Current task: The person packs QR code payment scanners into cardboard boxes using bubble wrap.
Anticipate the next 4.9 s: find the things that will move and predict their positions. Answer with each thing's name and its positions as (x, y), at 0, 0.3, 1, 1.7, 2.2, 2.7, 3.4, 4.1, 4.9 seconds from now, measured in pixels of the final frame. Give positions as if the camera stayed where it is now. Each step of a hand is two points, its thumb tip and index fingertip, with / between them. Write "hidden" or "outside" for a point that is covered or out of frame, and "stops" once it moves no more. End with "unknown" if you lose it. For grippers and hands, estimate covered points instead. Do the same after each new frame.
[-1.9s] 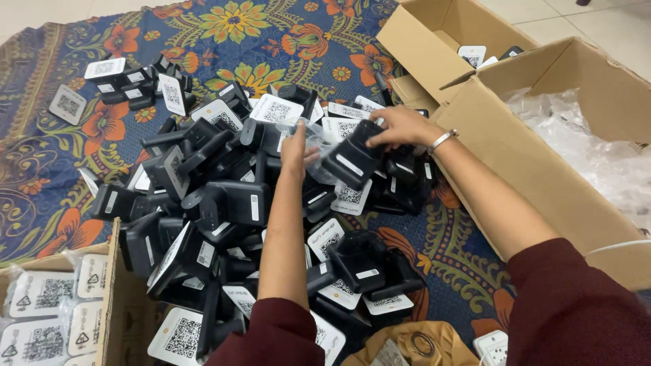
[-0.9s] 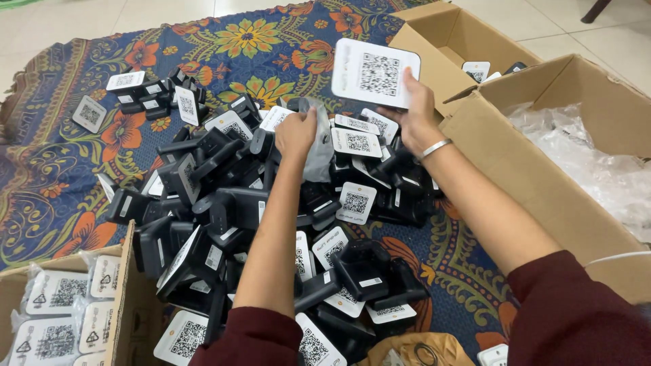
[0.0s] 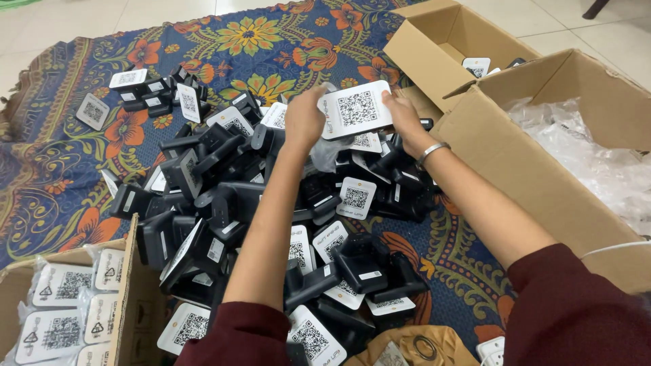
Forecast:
black QR payment scanner with white face: (356, 109) (344, 107) (313, 117) (323, 183) (323, 179) (325, 177) (324, 174) (349, 193) (282, 131)
clear plastic bag: (328, 150) (310, 111) (296, 124) (323, 178) (322, 168) (323, 157) (325, 164) (348, 192) (279, 128)
left hand: (314, 107)/(324, 86) (330, 120)/(332, 96) (350, 104)/(347, 78) (321, 139)/(317, 136) (298, 137)/(294, 134) (296, 135)/(294, 132) (314, 144)/(312, 138) (348, 195)/(355, 164) (275, 145)/(256, 144)
right hand: (385, 92)/(378, 110) (367, 99)/(356, 107) (349, 112)/(350, 121) (323, 162)/(323, 161) (325, 155)/(348, 156) (348, 154)/(373, 129) (332, 141)/(329, 143) (353, 168)/(348, 171) (280, 142)/(276, 136)

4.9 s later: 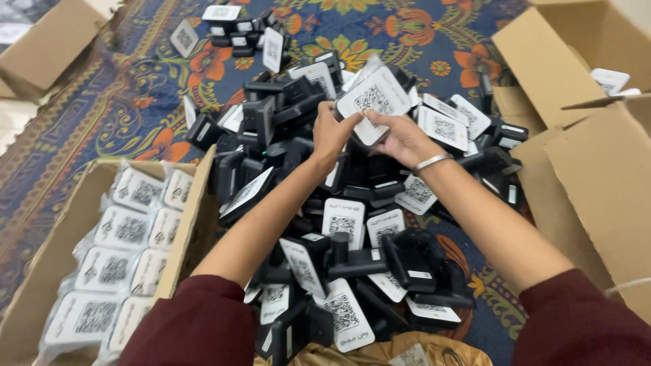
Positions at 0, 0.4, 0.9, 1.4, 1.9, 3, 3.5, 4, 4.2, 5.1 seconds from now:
black QR payment scanner with white face: (373, 101) (208, 176) (26, 304) (105, 200) (143, 179) hidden hidden (158, 194) stops
clear plastic bag: (371, 97) (196, 175) (10, 304) (96, 203) (139, 181) hidden hidden (157, 199) stops
clear plastic bag: hidden hidden hidden hidden hidden outside outside (446, 133) (425, 139) (425, 106)
left hand: (362, 114)/(340, 108) (265, 189)/(239, 154) (107, 300)/(85, 284) (156, 197)/(158, 195) (179, 178)/(171, 185) outside (621, 163)/(614, 154) (408, 70)/(425, 96) (404, 75)/(420, 104) (386, 70)/(396, 85)
right hand: (372, 113)/(365, 104) (264, 183)/(257, 120) (96, 295)/(30, 248) (188, 239)/(188, 220) (187, 239)/(188, 231) outside outside (455, 129)/(448, 133) (436, 135)/(428, 140) (464, 104)/(462, 114)

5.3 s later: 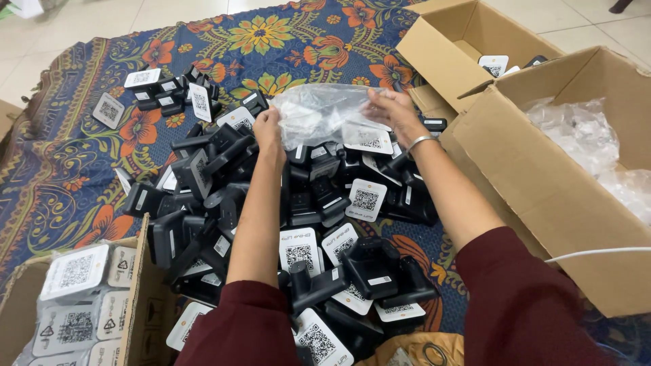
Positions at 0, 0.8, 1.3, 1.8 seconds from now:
clear plastic bag: (323, 115) (331, 129) (354, 135) (345, 186)
left hand: (274, 108)/(280, 112) (271, 127)/(271, 129) (316, 108)/(284, 101) (384, 134)/(364, 121)
right hand: (372, 92)/(371, 101) (380, 107)/(367, 108) (398, 90)/(387, 95) (394, 96)/(373, 112)

